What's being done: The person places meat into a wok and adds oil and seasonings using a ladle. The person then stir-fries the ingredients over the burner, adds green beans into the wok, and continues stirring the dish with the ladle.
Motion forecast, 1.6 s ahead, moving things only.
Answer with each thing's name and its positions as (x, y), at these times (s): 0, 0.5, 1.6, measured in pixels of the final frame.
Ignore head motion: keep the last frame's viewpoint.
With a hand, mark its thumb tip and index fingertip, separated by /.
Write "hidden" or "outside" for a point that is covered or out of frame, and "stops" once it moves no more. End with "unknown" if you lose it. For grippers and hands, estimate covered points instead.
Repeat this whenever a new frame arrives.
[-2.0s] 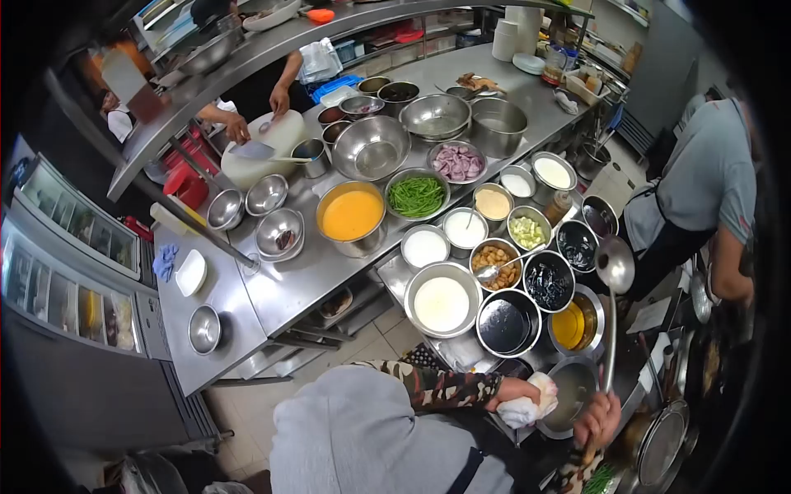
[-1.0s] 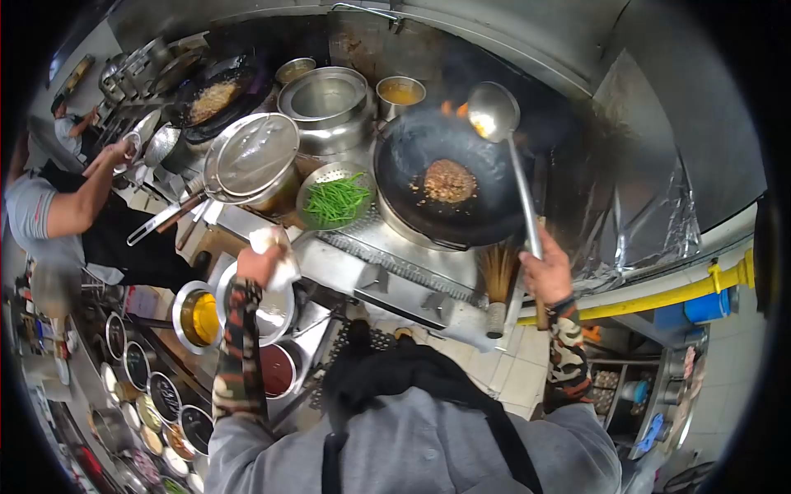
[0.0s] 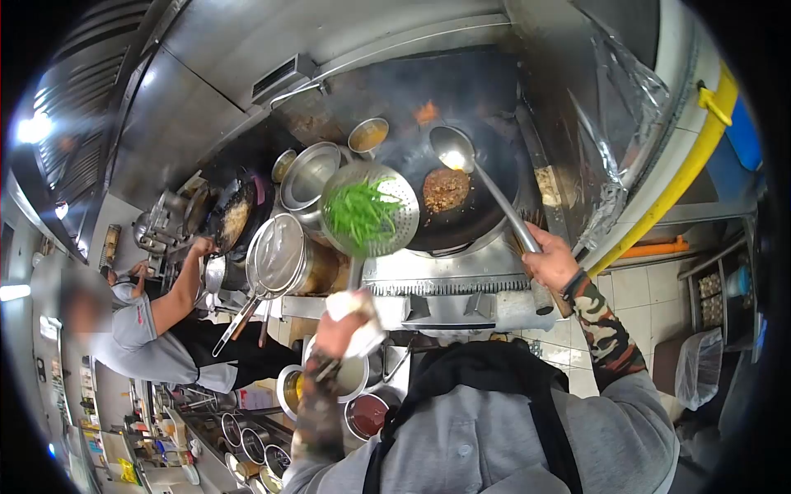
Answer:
long-handled steel ladle: (497, 194) (488, 198) (477, 187)
perforated steel skimmer: (370, 211) (386, 166) (349, 265)
green beans: (361, 212) (442, 196) (442, 196)
white cloth: (357, 321) (392, 269) (357, 341)
left hand: (362, 316)/(363, 308) (400, 268)/(385, 253) (348, 330)/(358, 326)
right hand: (526, 258)/(523, 224) (523, 255)/(517, 220) (513, 245)/(511, 210)

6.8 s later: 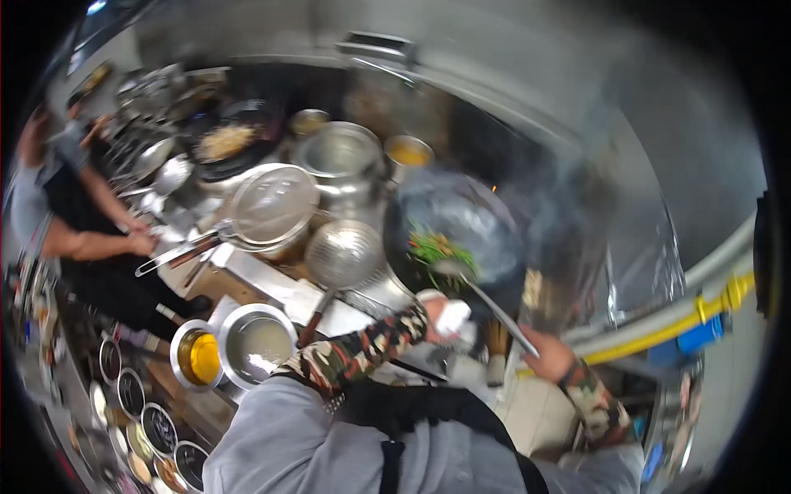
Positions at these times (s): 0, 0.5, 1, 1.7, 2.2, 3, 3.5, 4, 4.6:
long-handled steel ladle: (489, 304) (500, 305) (498, 292) (496, 306) (508, 314) (490, 281) (486, 289) (499, 268) (502, 267)
black wok: (452, 235) (457, 247) (459, 247) (460, 247) (460, 250) (459, 236) (461, 237) (463, 268) (459, 265)
green beans: (440, 252) (451, 243) (449, 239) (445, 249) (446, 248) (447, 235) (466, 233) (471, 224) (475, 224)
white cloth: (447, 315) (439, 316) (435, 309) (441, 316) (438, 313) (435, 295) (436, 297) (441, 358) (436, 356)
left hand: (450, 331)/(456, 324) (447, 302)/(452, 307) (446, 320)/(445, 326) (449, 302)/(454, 307) (446, 304)/(449, 307) (443, 283)/(446, 287) (441, 284)/(448, 290) (449, 336)/(446, 345) (444, 344)/(442, 350)
right hand: (525, 352)/(521, 318) (535, 355)/(532, 321) (532, 349)/(530, 315) (527, 351)/(525, 319) (538, 363)/(537, 329) (513, 332)/(513, 302) (509, 339)/(510, 311) (516, 324)/(520, 295) (522, 323)/(525, 291)

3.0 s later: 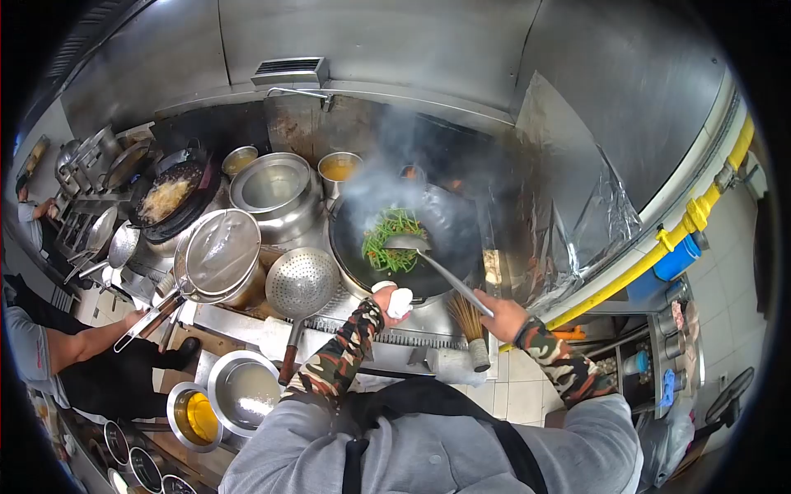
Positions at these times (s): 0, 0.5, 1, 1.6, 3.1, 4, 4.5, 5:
long-handled steel ladle: (445, 273) (443, 282) (451, 258) (453, 257) (443, 272) (460, 295) (461, 297) (455, 281)
black wok: (405, 237) (408, 237) (415, 268) (412, 265) (406, 237) (411, 241) (412, 248) (401, 248)
green beans: (392, 241) (404, 234) (406, 223) (410, 222) (396, 245) (402, 266) (396, 254) (382, 245)
white cloth: (397, 300) (399, 302) (419, 359) (415, 358) (396, 299) (409, 306) (409, 317) (395, 308)
left hand: (402, 287)/(406, 290) (401, 287)/(409, 292) (421, 336)/(421, 345) (420, 344)/(419, 350) (401, 291)/(404, 293) (412, 301)/(417, 308) (411, 301)/(418, 304) (405, 308)/(407, 312)
right hand: (482, 316)/(473, 287) (479, 324)/(473, 296) (482, 307)/(479, 279) (488, 305)/(483, 274) (467, 298)/(460, 280) (485, 323)/(477, 293) (513, 332)/(498, 302) (501, 326)/(492, 292)

